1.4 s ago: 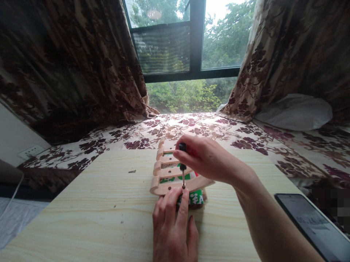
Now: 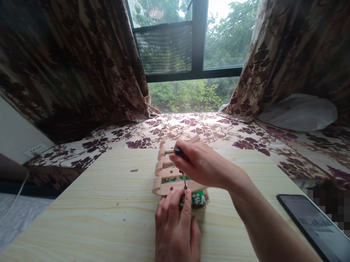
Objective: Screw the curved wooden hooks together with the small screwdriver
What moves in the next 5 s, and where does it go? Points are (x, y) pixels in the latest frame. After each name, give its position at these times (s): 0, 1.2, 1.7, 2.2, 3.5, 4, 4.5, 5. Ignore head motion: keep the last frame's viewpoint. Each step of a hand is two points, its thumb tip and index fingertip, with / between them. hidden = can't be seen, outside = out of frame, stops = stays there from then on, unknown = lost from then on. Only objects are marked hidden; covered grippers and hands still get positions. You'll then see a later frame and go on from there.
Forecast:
right hand: (173, 156)/(184, 160) (174, 166)/(183, 169) (177, 158)/(182, 160) (175, 158)/(185, 162) (175, 160)/(190, 163) (175, 158)/(188, 161) (174, 160)/(186, 163) (175, 156)/(189, 161)

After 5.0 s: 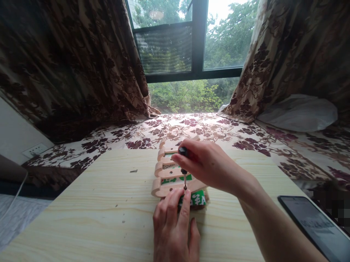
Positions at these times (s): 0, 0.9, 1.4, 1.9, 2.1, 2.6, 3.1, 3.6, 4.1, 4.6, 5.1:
small black-handled screwdriver: (184, 167) (185, 168) (184, 169) (182, 166) (181, 168) (178, 166) (183, 170) (183, 168) (183, 169) (187, 177) (183, 183)
left hand: (186, 217)/(189, 193) (178, 215)/(189, 193) (176, 214)/(186, 195) (180, 215)/(190, 199) (180, 216)/(188, 200) (186, 217)/(191, 201) (185, 217)/(190, 204) (184, 216)/(189, 203) (184, 214)/(192, 201) (183, 229)/(191, 211) (183, 226)/(192, 212)
right hand: (175, 156)/(190, 162) (180, 159)/(187, 162) (179, 160)/(187, 162) (172, 155)/(176, 158) (172, 152)/(175, 156) (169, 158)/(175, 162) (174, 160)/(183, 165) (176, 157)/(180, 158) (190, 169)/(187, 176) (195, 176)/(195, 185) (193, 184)/(190, 185)

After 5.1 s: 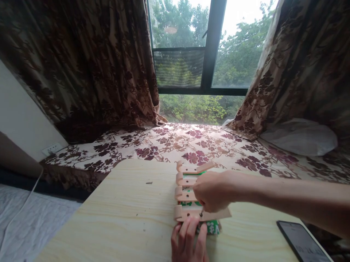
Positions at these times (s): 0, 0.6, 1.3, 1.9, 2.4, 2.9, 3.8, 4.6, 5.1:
small black-handled screwdriver: (204, 204) (207, 207) (207, 205) (205, 208) (204, 237) (199, 242) (202, 233) stops
left hand: (197, 239)/(205, 227) (199, 236)/(208, 229) (179, 233)/(183, 230) (181, 234)/(189, 228) outside outside/(206, 248) stops
right hand: (211, 204)/(213, 208) (212, 208)/(211, 212) (212, 205)/(212, 209) (210, 206)/(211, 210) (211, 235)/(211, 238) (206, 232)/(212, 244) (210, 229)/(212, 231) (207, 223)/(211, 231) (208, 221)/(211, 229)

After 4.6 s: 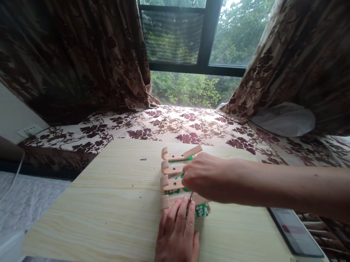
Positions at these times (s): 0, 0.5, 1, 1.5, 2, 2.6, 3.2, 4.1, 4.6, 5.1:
right hand: (196, 186)/(200, 192) (198, 184)/(200, 191) (197, 183)/(198, 190) (196, 185)/(196, 190) (196, 180)/(197, 187) (196, 183)/(197, 187) (196, 180)/(199, 185) (196, 183)/(199, 186) (193, 181)/(196, 183) (195, 183)/(198, 186)

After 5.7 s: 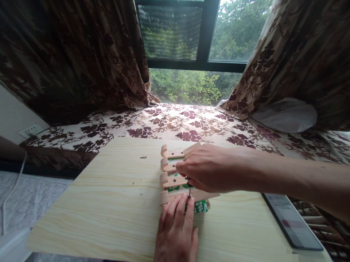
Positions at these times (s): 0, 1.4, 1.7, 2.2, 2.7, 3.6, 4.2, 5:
small black-handled screwdriver: (189, 183) (192, 181) (192, 182) (193, 182) (191, 175) (195, 188) (204, 182) (205, 184)
left hand: (196, 223)/(193, 201) (195, 224)/(194, 201) (193, 223)/(195, 202) (190, 223)/(195, 203) (194, 226)/(195, 204) (194, 225)/(194, 204) (187, 221)/(193, 204) (184, 221)/(193, 206)
right hand: (193, 175)/(192, 180) (197, 180)/(200, 183) (198, 180)/(200, 185) (199, 180)/(203, 184) (194, 180)/(191, 182) (202, 187)/(206, 195) (209, 184)/(215, 190) (209, 188)/(205, 198)

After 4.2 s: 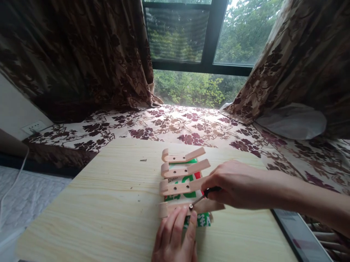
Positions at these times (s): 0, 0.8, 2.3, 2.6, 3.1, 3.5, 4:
small black-handled screwdriver: (208, 192) (208, 195) (200, 192) (200, 194) (201, 193) (205, 192) (206, 188)
left hand: (187, 234)/(195, 216) (185, 235)/(195, 217) (187, 237)/(197, 220) (186, 238)/(196, 220) (187, 238)/(196, 218) (190, 242)/(198, 218) (189, 242)/(197, 217)
right hand: (214, 195)/(220, 203) (214, 200)/(209, 210) (204, 200)/(195, 205) (205, 202)/(194, 206) (203, 200)/(196, 205) (208, 201)/(198, 206) (210, 201)/(199, 202)

